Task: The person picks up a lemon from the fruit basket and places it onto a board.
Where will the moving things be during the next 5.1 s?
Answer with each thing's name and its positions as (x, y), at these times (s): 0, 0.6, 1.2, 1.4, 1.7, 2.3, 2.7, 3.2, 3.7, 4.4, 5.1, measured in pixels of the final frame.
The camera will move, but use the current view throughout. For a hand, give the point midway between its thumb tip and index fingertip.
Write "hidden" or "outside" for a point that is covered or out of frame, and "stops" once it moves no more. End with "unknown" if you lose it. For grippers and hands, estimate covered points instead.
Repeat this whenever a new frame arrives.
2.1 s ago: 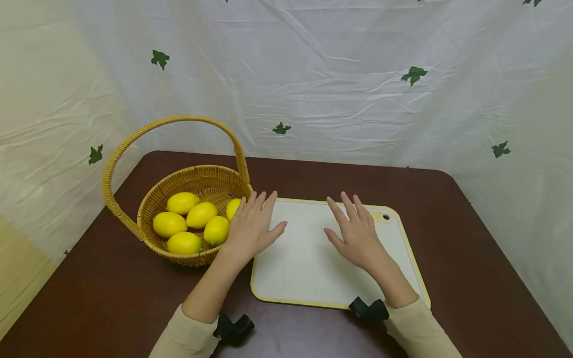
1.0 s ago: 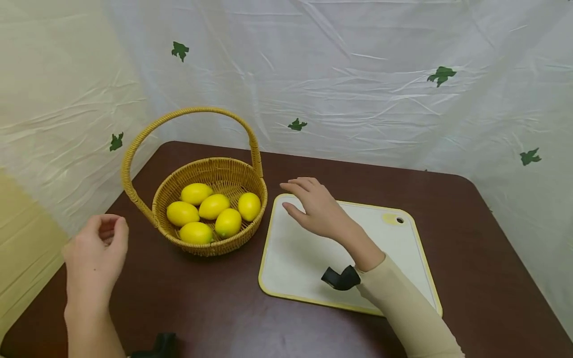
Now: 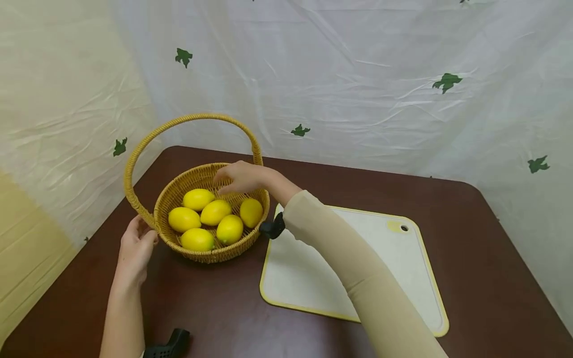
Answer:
yellow lemon: (216, 213) (215, 213) (219, 220) (219, 220) (219, 219) (213, 210) (236, 203) (308, 210) (361, 216) (390, 229) (392, 232)
left hand: (163, 219) (175, 217) (175, 220) (176, 220) (176, 220) (177, 221) stops
right hand: (226, 187) (216, 219) (225, 227) (227, 226) (228, 225) (217, 214) (236, 205) (305, 209) (357, 216) (385, 227) (388, 226)

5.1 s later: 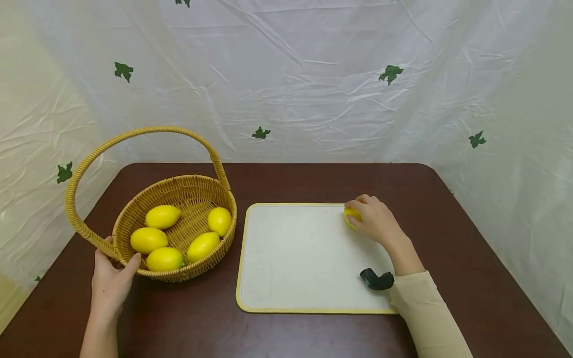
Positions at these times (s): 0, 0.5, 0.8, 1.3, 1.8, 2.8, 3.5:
right hand: (355, 212) (352, 210) (351, 209) (353, 208) (353, 205) (283, 178) (189, 189)

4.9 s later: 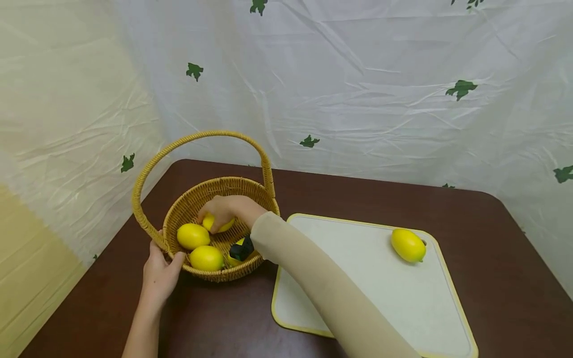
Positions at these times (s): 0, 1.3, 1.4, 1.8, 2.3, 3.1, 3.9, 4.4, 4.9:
yellow lemon: (218, 222) (228, 209) (238, 209) (281, 206) (344, 220) (368, 235) stops
right hand: (216, 226) (230, 214) (238, 213) (280, 212) (340, 224) (364, 236) stops

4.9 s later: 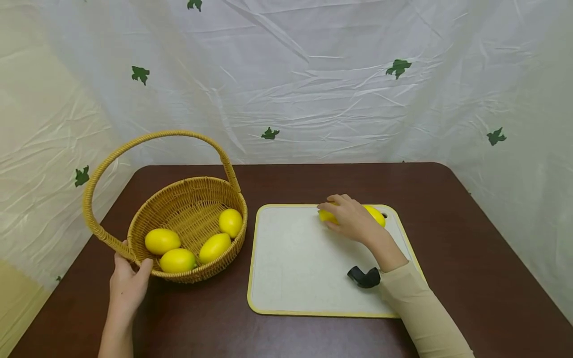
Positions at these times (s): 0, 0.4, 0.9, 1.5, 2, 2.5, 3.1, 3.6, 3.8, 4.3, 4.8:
right hand: (330, 215) (330, 214) (328, 210) (280, 187) (240, 187) (188, 204) (162, 225) (163, 238) (165, 241) stops

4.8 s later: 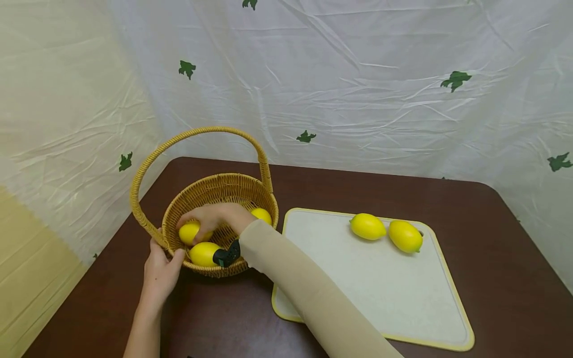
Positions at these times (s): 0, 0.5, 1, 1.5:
yellow lemon: (193, 233) (194, 230) (195, 215) (224, 214)
right hand: (197, 235) (199, 234) (200, 221) (229, 218)

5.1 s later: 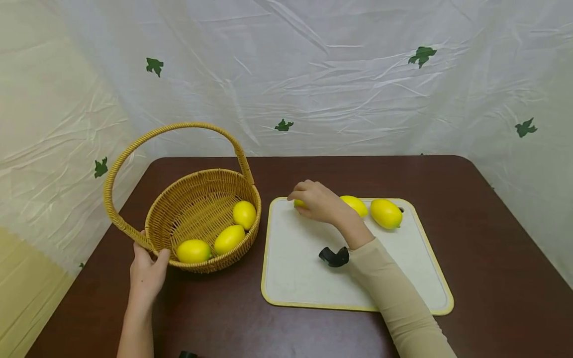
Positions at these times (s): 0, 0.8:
right hand: (302, 203) (251, 196)

